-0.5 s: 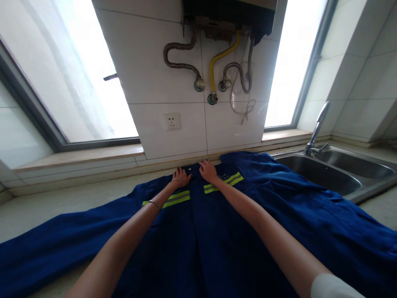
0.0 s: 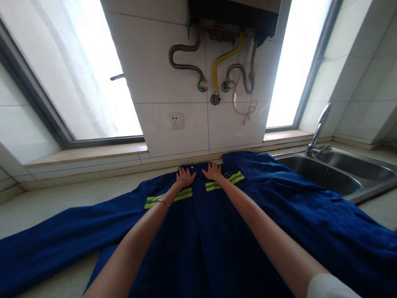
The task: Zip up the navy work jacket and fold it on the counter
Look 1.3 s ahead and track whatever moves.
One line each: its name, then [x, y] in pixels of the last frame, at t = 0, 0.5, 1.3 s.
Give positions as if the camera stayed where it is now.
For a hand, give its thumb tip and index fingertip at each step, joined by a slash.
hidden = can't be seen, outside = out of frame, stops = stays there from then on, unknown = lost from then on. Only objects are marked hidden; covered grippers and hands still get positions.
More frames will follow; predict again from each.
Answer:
navy work jacket with reflective stripes: [198, 225] [202, 239] [202, 239]
left hand: [195, 173]/[187, 169] [183, 183]/[173, 178] [167, 188]/[157, 183]

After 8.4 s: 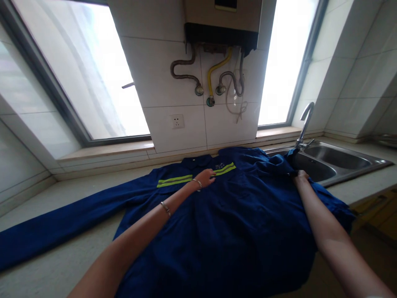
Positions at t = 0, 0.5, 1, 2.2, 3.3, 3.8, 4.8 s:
left hand: [213, 178]/[215, 177] [222, 182]/[226, 181] [215, 178]/[216, 177] [225, 181]/[222, 178] [218, 171]/[218, 165] [220, 171]/[220, 169] [220, 176]/[219, 171]

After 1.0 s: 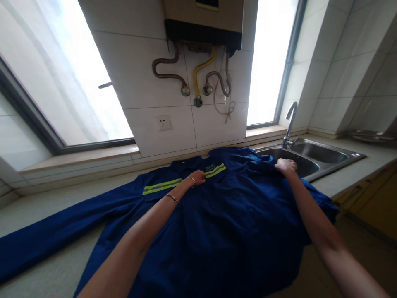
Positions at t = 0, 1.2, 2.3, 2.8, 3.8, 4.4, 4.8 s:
left hand: [205, 181]/[206, 180] [214, 183]/[212, 181] [207, 173]/[208, 168] [210, 173]/[210, 171] [210, 178]/[209, 173] stops

